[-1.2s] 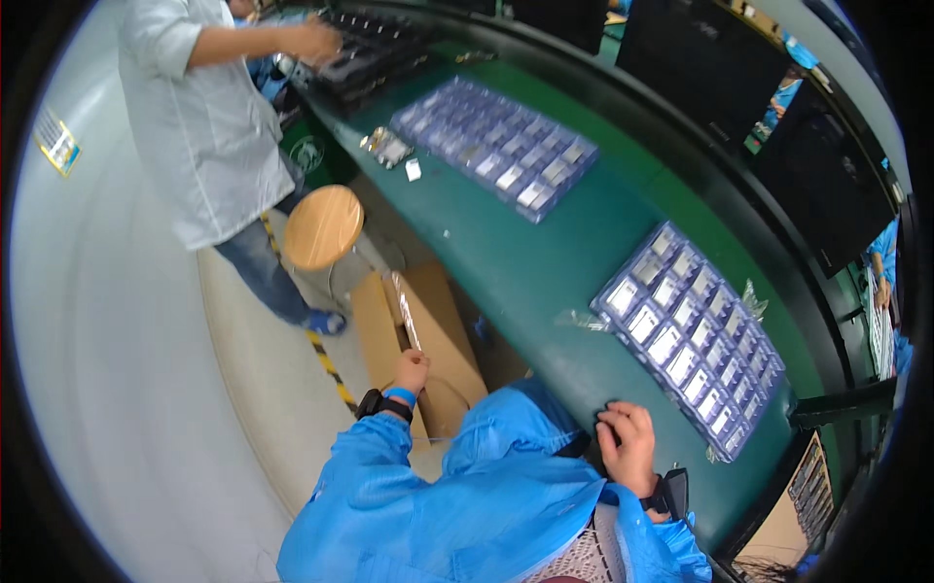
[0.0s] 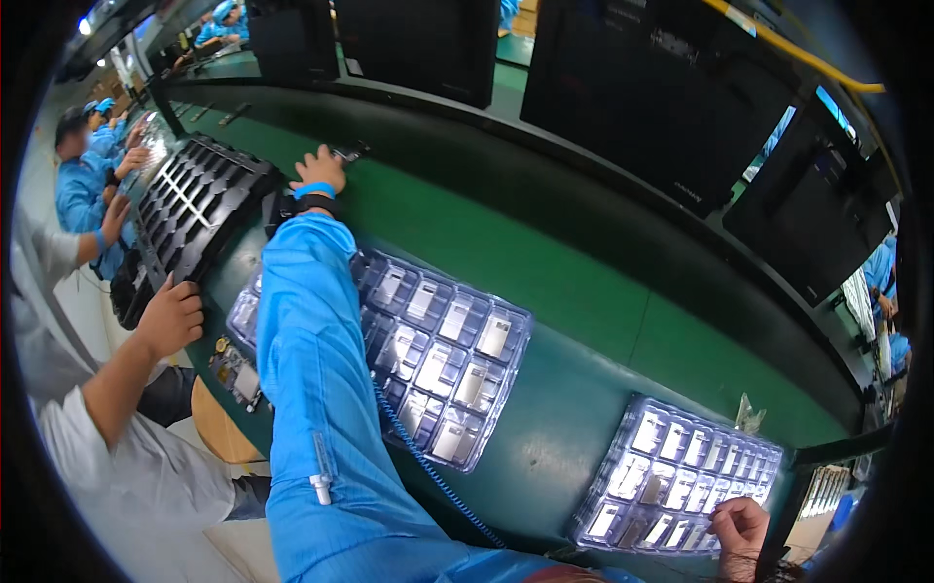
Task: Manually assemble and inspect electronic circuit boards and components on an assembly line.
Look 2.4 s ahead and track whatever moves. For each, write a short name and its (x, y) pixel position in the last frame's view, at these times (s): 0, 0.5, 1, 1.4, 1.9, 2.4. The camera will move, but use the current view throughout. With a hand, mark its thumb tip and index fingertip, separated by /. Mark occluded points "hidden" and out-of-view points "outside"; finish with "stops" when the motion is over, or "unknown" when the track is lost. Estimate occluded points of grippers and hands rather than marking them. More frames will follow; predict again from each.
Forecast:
circuit board with yellow ring and metal shield: (347, 153) (396, 163) (724, 580) (724, 579) (722, 557) (718, 552)
left hand: (338, 158)/(325, 146) (383, 165)/(371, 161) (681, 562)/(685, 542) (688, 573)/(697, 528) (669, 562)/(682, 521) (665, 559)/(681, 518)
right hand: (718, 518)/(715, 513) (719, 528)/(720, 528) (723, 562)/(722, 530) (731, 552)/(724, 544) (741, 468)/(744, 463) (709, 453)/(722, 446)

